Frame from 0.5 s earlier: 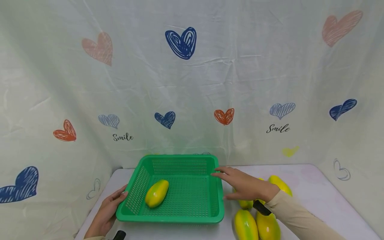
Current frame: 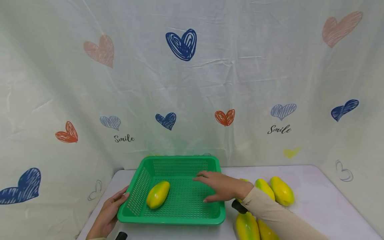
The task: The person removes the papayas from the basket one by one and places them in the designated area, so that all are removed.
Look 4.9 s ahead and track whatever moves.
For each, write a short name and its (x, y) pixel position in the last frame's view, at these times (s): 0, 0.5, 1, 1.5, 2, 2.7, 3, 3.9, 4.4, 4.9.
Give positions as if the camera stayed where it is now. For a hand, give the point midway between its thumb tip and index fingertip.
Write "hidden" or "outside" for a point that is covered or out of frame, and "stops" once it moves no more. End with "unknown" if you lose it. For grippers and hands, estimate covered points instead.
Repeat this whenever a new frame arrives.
yellow papaya: (158, 195) (158, 195) (158, 195) (156, 195) (162, 199) (173, 204) (173, 205) (197, 189) (223, 191) (254, 197)
right hand: (196, 194) (177, 195) (163, 198) (155, 202) (157, 207) (169, 208) (169, 208) (192, 194) (218, 196) (250, 203)

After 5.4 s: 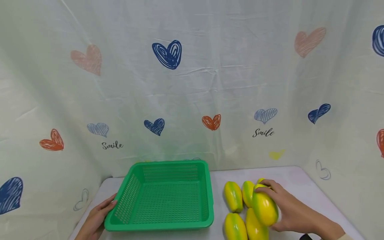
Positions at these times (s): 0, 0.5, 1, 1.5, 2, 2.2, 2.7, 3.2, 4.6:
yellow papaya: (265, 206) (279, 215) (283, 220) (285, 223) (285, 224) (284, 224) (281, 223) (280, 223) (276, 220)
right hand: (261, 212) (275, 220) (277, 223) (277, 226) stops

